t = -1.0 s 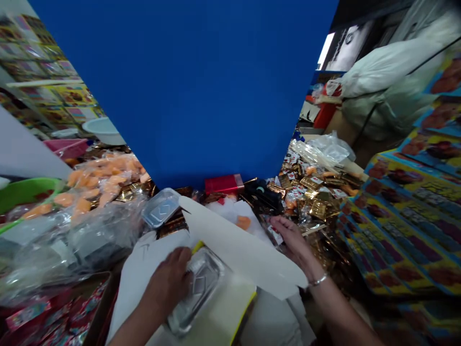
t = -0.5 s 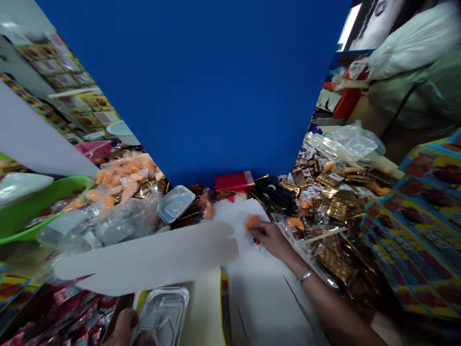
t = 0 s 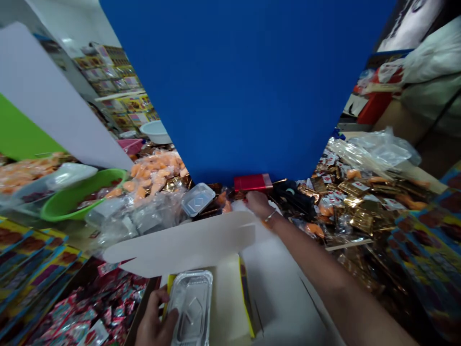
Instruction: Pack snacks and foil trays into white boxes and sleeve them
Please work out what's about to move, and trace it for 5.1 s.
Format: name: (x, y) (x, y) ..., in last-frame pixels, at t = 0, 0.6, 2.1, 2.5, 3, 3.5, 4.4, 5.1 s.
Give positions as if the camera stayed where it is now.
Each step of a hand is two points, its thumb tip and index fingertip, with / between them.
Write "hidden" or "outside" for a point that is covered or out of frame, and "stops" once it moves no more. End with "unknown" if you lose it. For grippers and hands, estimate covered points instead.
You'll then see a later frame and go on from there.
foil tray: hidden (193, 310) (197, 309) (194, 308) (193, 327) stops
small red and black packet: hidden hidden (201, 305) (199, 299) (199, 315) stops
wrapped chopsticks: hidden hidden hidden hidden hidden (330, 232) (292, 274) (296, 299)
wrapped chopsticks: hidden hidden hidden hidden hidden (308, 246) (278, 304) (278, 304)
right hand: (245, 202)/(247, 205) (193, 313)/(192, 311) (271, 261)/(260, 264) (218, 310)/(219, 277) (302, 241)/(308, 244) (327, 229)/(333, 225) (298, 236)/(295, 226) (313, 304)/(301, 299)

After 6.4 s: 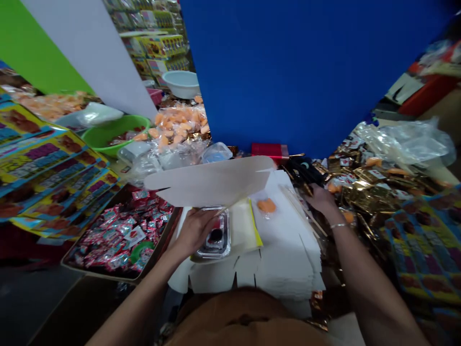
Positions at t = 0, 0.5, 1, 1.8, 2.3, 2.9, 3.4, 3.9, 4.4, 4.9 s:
wrapped chopsticks: (222, 211) (240, 238) (229, 258) (218, 264) (212, 200) (228, 212) (227, 213) (226, 211) (226, 211) hidden
gold sachet: (308, 189) (226, 210) (230, 223) (221, 223) (220, 219) (225, 219) (228, 217) (232, 215) (225, 226) hidden
left hand: (217, 219)/(220, 220) (211, 217)/(219, 209) (222, 224)/(224, 217) (218, 226)/(222, 209) (205, 217)/(210, 208) (223, 222)/(226, 202) (222, 226)/(234, 205) (213, 226)/(221, 207) (231, 231)/(231, 219) (237, 217)/(241, 214)
right hand: (308, 194)/(312, 189) (226, 218)/(223, 206) (240, 239)/(233, 221) (220, 258)/(210, 249) (255, 221)/(252, 214) (257, 219)/(252, 214) (257, 218)/(250, 213) (256, 219)/(251, 214) (256, 218)/(253, 216) (266, 207)/(262, 201)

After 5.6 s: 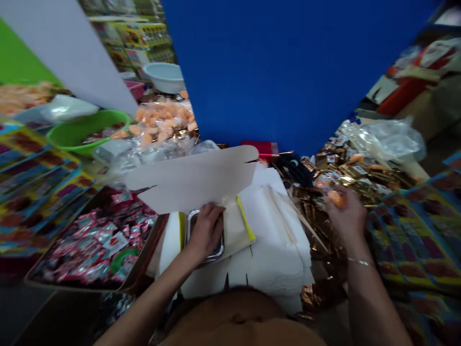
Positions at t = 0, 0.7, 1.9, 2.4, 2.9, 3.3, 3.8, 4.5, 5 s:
yellow printed box with white interior: (210, 207) (210, 207) (210, 207) (210, 207) (210, 207) (210, 210) (199, 207) (207, 205) (208, 206)
wrapped chopsticks: hidden hidden hidden hidden (195, 235) (212, 226) hidden hidden hidden
wrapped orange snack: (336, 198) (230, 223) hidden hidden (204, 212) stops
wrapped orange snack: hidden hidden hidden (148, 134) (186, 181) (228, 232) (225, 225) (226, 231) (228, 226)
left hand: (219, 219)/(226, 212) (224, 230)/(231, 227) (202, 222)/(203, 209) (164, 125)/(159, 124) unknown
right hand: (323, 198)/(329, 187) (302, 201)/(297, 193) unknown

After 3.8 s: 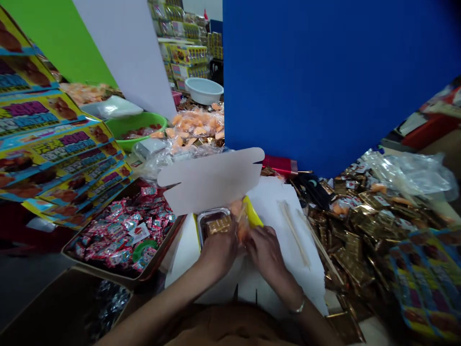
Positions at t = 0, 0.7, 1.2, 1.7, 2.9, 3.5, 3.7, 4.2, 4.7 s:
yellow printed box with white interior: (223, 210) (229, 209) (232, 210) (230, 213) (233, 216) (233, 225) stops
left hand: (231, 240)/(235, 222) (233, 232)/(240, 223) (251, 246)/(244, 217) (256, 251)/(251, 221) (260, 244)/(262, 224) (205, 210)/(208, 199) (207, 212)/(213, 202) (206, 210)/(211, 196) (210, 215)/(212, 203)
right hand: (251, 240)/(249, 245) (260, 186)/(262, 185) (260, 205)/(257, 198) (258, 207)/(256, 205) (265, 229)/(263, 215) (267, 225)/(265, 215) (266, 226)/(264, 215) (266, 225)/(266, 214) (266, 229)/(264, 216)

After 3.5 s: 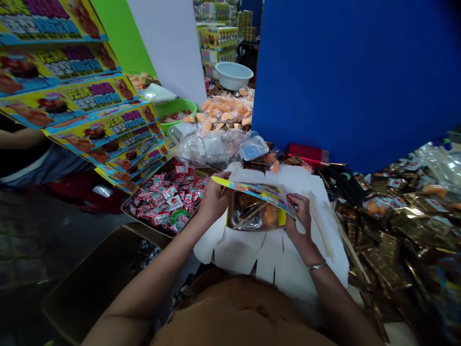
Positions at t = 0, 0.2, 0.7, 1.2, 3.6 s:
yellow printed box with white interior: (256, 204) (257, 203) (258, 202) (257, 203) (323, 320)
right hand: (289, 208)/(289, 198) (288, 209)/(288, 197) (289, 208)/(289, 197) (289, 211)/(288, 198) (254, 256)/(249, 254)

